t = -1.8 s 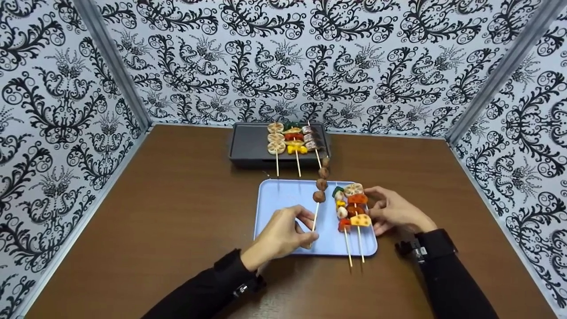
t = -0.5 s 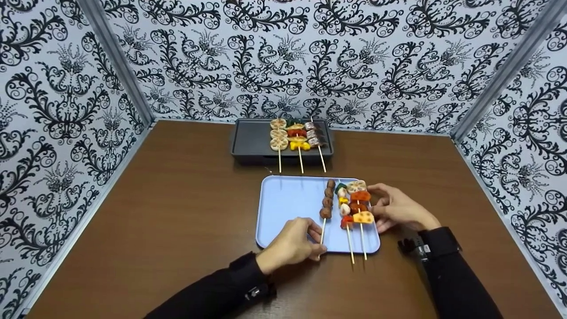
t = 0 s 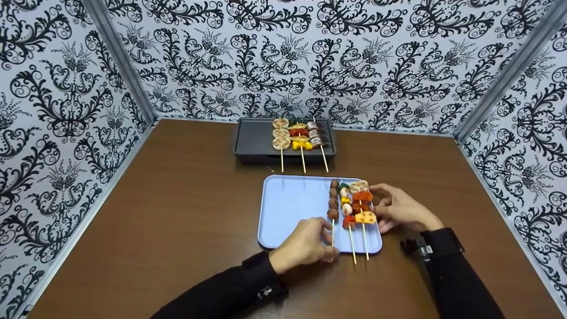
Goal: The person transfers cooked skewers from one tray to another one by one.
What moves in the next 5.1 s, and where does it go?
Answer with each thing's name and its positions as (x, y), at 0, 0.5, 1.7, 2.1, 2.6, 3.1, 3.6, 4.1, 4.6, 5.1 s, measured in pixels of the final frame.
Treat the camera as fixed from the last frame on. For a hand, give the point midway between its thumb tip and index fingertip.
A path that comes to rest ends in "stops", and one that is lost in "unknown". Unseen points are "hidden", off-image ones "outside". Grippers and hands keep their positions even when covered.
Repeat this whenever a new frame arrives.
left hand: (337, 247) (341, 248) (330, 223) (312, 192) (298, 171) (293, 163) (289, 159) (285, 161) stops

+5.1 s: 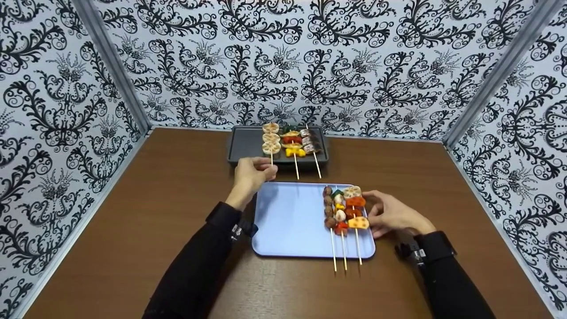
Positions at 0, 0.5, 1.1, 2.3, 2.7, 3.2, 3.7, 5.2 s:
lotus root slice skewer: (271, 144) (272, 146) (276, 151) (283, 172) (290, 180) (298, 188) (303, 196) (313, 212)
left hand: (276, 167) (276, 172) (279, 181) (286, 206) (293, 215) (298, 223) (303, 232) (317, 244)

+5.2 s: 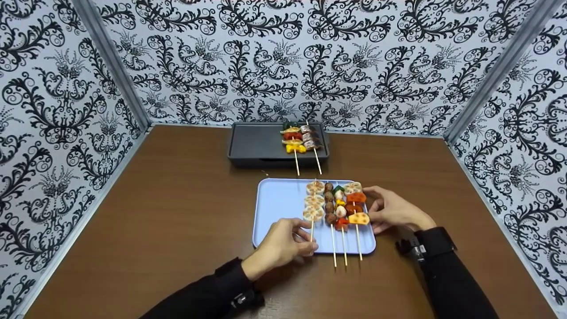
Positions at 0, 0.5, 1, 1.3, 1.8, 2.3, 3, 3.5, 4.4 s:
left hand: (318, 240) (323, 243) (323, 248) (320, 242) (311, 222) (302, 195) (301, 175) (301, 166) (300, 165)

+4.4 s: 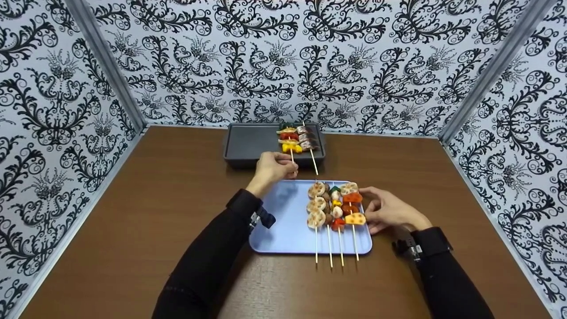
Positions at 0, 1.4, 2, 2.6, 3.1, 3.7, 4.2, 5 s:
vegetable skewer with yellow, red and green peppers: (290, 142) (284, 141) (285, 144) (286, 152) (289, 169) (293, 185) (298, 198) (304, 211)
left hand: (297, 166) (290, 166) (289, 171) (289, 183) (289, 201) (290, 219) (295, 231) (305, 246)

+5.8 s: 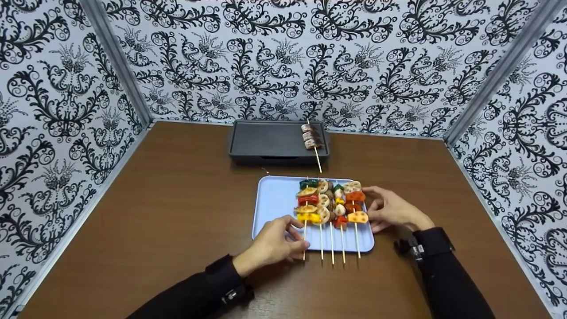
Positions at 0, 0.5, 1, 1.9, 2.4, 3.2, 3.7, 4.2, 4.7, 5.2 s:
left hand: (308, 241) (302, 217) (304, 187) (317, 166) (320, 161) (320, 158) (318, 162) (317, 163) (316, 167) (313, 168)

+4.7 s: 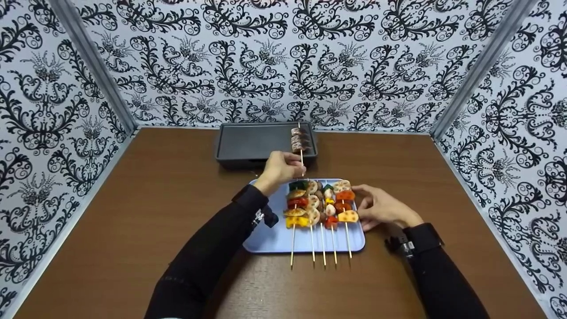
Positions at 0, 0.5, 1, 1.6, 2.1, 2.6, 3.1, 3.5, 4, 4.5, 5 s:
silver fish chunk skewer: (300, 143) (297, 143) (287, 142) (281, 145) (278, 149) (275, 153) (270, 160) (267, 166) (266, 175) (267, 185) (270, 194)
left hand: (304, 168) (301, 169) (291, 172) (285, 178) (280, 184) (276, 190) (270, 199) (267, 205) (265, 215) (265, 224) (269, 232)

